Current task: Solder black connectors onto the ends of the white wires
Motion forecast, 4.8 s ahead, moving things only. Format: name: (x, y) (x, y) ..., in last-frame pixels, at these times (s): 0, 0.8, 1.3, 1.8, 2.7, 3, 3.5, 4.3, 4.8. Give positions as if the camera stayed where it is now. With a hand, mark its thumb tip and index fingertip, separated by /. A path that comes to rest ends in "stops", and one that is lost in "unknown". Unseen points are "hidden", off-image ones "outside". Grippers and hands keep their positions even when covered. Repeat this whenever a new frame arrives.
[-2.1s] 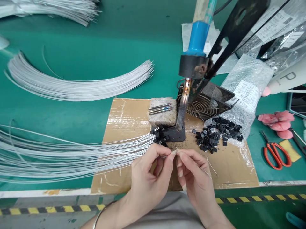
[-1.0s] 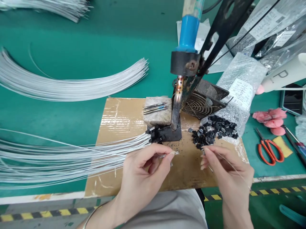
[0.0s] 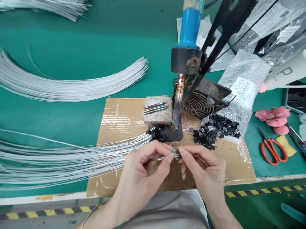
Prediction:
pair of white wires: (86, 149) (86, 145) (84, 141) (83, 136) (82, 135) stops
small black connector: (177, 155) (178, 149) (175, 139) (172, 133) stops
thin silver solder wire: (207, 166) (207, 163) (199, 163) (194, 156) (194, 153) (195, 153) (195, 155) (195, 160) (195, 160)
left hand: (142, 153)/(145, 162) (142, 148)/(145, 155) (141, 139)/(144, 146) (139, 133)/(142, 140) (139, 132)/(142, 138) (138, 132)/(141, 138) stops
right hand: (151, 148)/(149, 149) (167, 144)/(151, 140) (162, 147)/(162, 156) (155, 142)/(159, 151) (154, 141)/(158, 150) (153, 140)/(157, 150) (154, 140)/(157, 149) (152, 141)/(154, 149) (152, 142)/(153, 149)

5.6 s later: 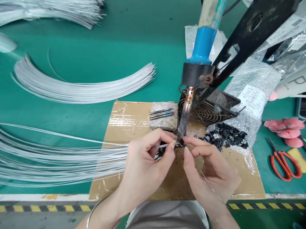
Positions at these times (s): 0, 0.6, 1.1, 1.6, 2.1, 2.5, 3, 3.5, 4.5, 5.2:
pair of white wires: (87, 140) (86, 139) (86, 139) (85, 138) (85, 138) (85, 139) (84, 139) (84, 139) (83, 141) (70, 162)
small black connector: (180, 143) (180, 143) (180, 143) (180, 144) (180, 144) (181, 144) (181, 144) (181, 144) (182, 145) (161, 142)
thin silver solder wire: (204, 176) (203, 176) (203, 176) (203, 176) (204, 176) (204, 176) (205, 177) (205, 177) (209, 178) (267, 183)
left hand: (142, 141)/(147, 148) (142, 142)/(147, 150) (142, 141)/(147, 149) (142, 141)/(147, 149) (142, 142)/(147, 151) (142, 142)/(147, 150) (143, 142)/(147, 152) (143, 142)/(147, 150) (143, 142)/(146, 150) (116, 144)/(121, 142)
right hand: (157, 149)/(158, 158) (156, 149)/(157, 157) (156, 150)/(158, 157) (154, 149)/(157, 156) (154, 150)/(156, 155) (155, 149)/(156, 155) (154, 148)/(155, 154) (156, 149)/(157, 156) (158, 149)/(158, 157) (256, 149)/(218, 140)

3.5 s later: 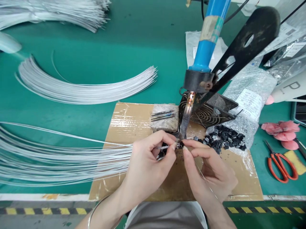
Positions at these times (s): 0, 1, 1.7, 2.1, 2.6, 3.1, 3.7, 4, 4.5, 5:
pair of white wires: (87, 139) (87, 141) (72, 162) hidden hidden hidden hidden hidden hidden hidden
small black connector: (181, 145) (181, 146) (161, 143) hidden hidden hidden hidden hidden hidden hidden
thin silver solder wire: (203, 177) (207, 177) (263, 184) (254, 179) (255, 176) (241, 185) (210, 185) (204, 182) (207, 176) (206, 183)
pair of white wires: hidden hidden hidden hidden (99, 97) (85, 131) (90, 140) (88, 143) stops
left hand: (144, 143)/(148, 150) (144, 143)/(146, 150) (117, 144)/(122, 143) (101, 99)/(101, 98) (87, 82)/(88, 86) (98, 164)/(86, 175) (117, 167)/(109, 179) (131, 170)/(140, 166) (145, 160)/(142, 171) (144, 157)/(143, 165)
right hand: (156, 150)/(157, 156) (158, 150)/(158, 157) (252, 150)/(216, 142) (235, 156)/(202, 146) (233, 152)/(204, 147) (191, 164)/(178, 172) (151, 169)/(154, 181) (153, 166)/(153, 179) (166, 155)/(162, 169) (155, 160)/(149, 160)

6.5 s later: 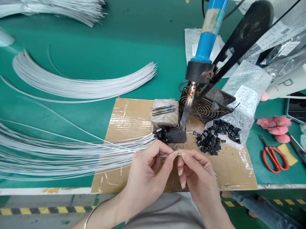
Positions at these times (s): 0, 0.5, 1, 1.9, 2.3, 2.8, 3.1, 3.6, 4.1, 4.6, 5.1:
thin silver solder wire: (204, 167) (203, 166) (202, 165) (204, 164) (203, 165) (204, 166) (205, 169) (248, 171) (256, 171) (211, 165) (209, 165)
small black connector: hidden hidden hidden hidden hidden hidden hidden (224, 144) (222, 153) (182, 154) (181, 155)
left hand: (143, 150)/(145, 162) (143, 149)/(146, 160) (143, 149)/(146, 160) (142, 151)/(145, 161) (141, 151)/(145, 160) (142, 151)/(146, 159) (143, 151)/(147, 159) (142, 147)/(145, 151) (141, 146)/(143, 152) (145, 151)/(148, 159) (147, 151)/(150, 160)
right hand: (154, 153)/(149, 155) (157, 151)/(150, 150) (151, 152)/(149, 152) (154, 152)/(150, 156) (154, 151)/(150, 154) (155, 153)/(151, 155) (155, 153)/(151, 154) (196, 141)/(196, 139) (194, 145)/(200, 145) (156, 146)/(157, 147) (155, 147)/(155, 149)

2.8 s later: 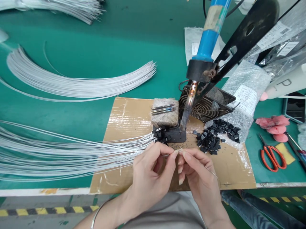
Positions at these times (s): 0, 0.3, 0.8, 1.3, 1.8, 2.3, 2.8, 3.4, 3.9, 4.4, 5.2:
thin silver solder wire: (204, 165) (205, 168) (246, 169) (254, 170) (211, 164) (209, 165) (209, 165) (205, 165) (204, 158) stops
pair of white wires: (87, 141) (88, 143) (92, 144) (92, 143) (93, 141) (93, 139) (92, 136) (92, 133) (92, 130) stops
small black connector: hidden hidden (223, 143) (222, 152) (182, 154) (181, 154) (180, 151) (178, 140) (178, 134) stops
left hand: (142, 150)/(145, 158) (143, 151)/(147, 158) (141, 146)/(144, 150) (141, 145)/(143, 152) (145, 150)/(148, 159) (146, 150)/(150, 160) (146, 147)/(148, 155) (144, 137)/(146, 143) (145, 132)/(147, 138) stops
right hand: (155, 152)/(151, 155) (155, 153)/(151, 153) (196, 140)/(195, 139) (194, 144)/(199, 144) (156, 145)/(157, 147) (155, 146)/(155, 149) (159, 145)/(154, 146) (164, 148)/(166, 158) (161, 142)/(165, 152) stops

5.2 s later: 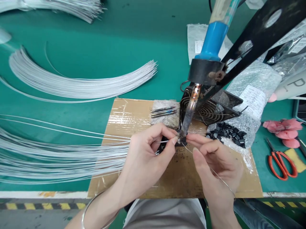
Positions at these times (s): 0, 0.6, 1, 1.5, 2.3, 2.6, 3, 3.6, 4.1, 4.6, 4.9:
thin silver solder wire: (211, 170) (211, 170) (212, 170) (210, 170) (210, 170) (210, 171) (209, 171) (207, 172) (206, 174) stops
right hand: (164, 146)/(167, 160) (162, 145)/(166, 158) (162, 146)/(166, 157) (162, 146)/(165, 157) (161, 147)/(164, 159) (161, 147)/(163, 159) (161, 147)/(163, 159) (161, 147)/(162, 158) (158, 148)/(160, 157) stops

